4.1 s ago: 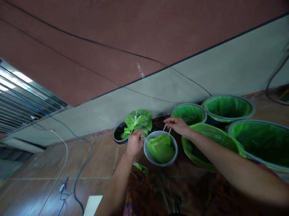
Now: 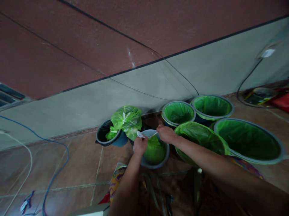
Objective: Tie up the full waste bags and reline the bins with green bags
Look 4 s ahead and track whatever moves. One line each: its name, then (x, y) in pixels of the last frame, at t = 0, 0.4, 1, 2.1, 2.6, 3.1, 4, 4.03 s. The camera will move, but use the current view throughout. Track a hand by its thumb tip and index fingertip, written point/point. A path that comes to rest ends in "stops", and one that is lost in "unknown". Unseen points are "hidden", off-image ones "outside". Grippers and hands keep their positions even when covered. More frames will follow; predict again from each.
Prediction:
left hand: (146, 138)/(147, 141) (146, 133)/(146, 136) (155, 142)/(154, 140) (153, 140)/(151, 139) (150, 137)/(151, 134) (152, 139)/(152, 140) (153, 147)/(152, 148) unknown
right hand: (160, 133)/(158, 134) (155, 136)/(155, 138) (153, 136)/(148, 134) (158, 139)/(156, 141) (153, 138)/(152, 142) (156, 136)/(155, 138) (161, 146)/(153, 137) unknown

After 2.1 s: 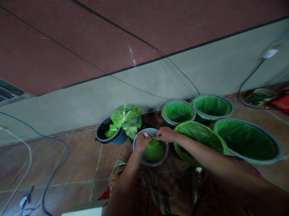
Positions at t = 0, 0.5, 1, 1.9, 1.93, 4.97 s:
small filled green drawstring bag: (154, 151) (156, 152) (155, 152) (155, 152) (155, 152) (153, 117)
left hand: (153, 138)/(151, 137) (150, 136)/(151, 133) (152, 137)/(152, 138) (152, 145)/(151, 146) unknown
right hand: (158, 138)/(156, 140) (153, 136)/(152, 141) (156, 134)/(155, 137) (160, 145)/(153, 135) unknown

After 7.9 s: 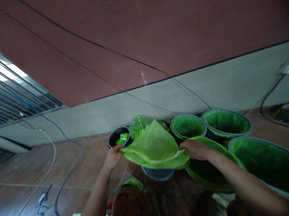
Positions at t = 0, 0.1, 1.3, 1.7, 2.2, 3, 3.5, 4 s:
empty green bin liner: (154, 148) (154, 152) (166, 160) (166, 159) (166, 163) (167, 163) (160, 157) (164, 161)
left hand: (125, 152)/(128, 150) (123, 150)/(126, 148) (156, 150)/(156, 143) (144, 144)/(147, 141) (135, 141)/(137, 137) (142, 144)/(145, 140) (149, 144)/(152, 141) (143, 148)/(146, 139)
right hand: (186, 151)/(183, 153) (189, 152)/(187, 156) (162, 155)/(163, 154) (170, 137)/(169, 141) (182, 147)/(184, 150) (175, 133)/(173, 133) (163, 144)/(159, 134) (171, 134)/(167, 133)

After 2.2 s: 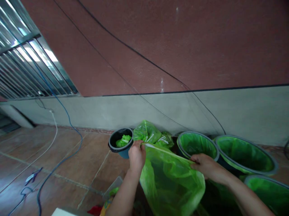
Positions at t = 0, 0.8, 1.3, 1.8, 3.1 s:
empty green bin liner: (171, 180) (172, 180) (165, 171) (169, 177) (175, 181)
left hand: (141, 145)/(144, 142) (148, 151)/(151, 148) (156, 153)/(159, 150) (148, 155)/(154, 146) (149, 150)/(149, 152)
right hand: (192, 167)/(193, 171) (187, 149)/(184, 148) (172, 157)/(169, 145) (182, 149)/(178, 147) (185, 152)/(185, 139)

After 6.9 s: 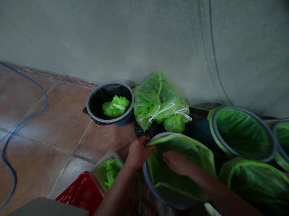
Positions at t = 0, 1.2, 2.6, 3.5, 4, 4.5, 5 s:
empty green bin liner: (181, 165) (176, 167) (168, 157) (168, 156) (167, 159) (171, 164) (166, 157)
left hand: (154, 147)/(150, 141) (157, 135)/(155, 140) (140, 145)/(140, 147) (169, 192)/(169, 194) (166, 211)/(163, 207) (178, 197)/(180, 188) (180, 181)/(181, 182)

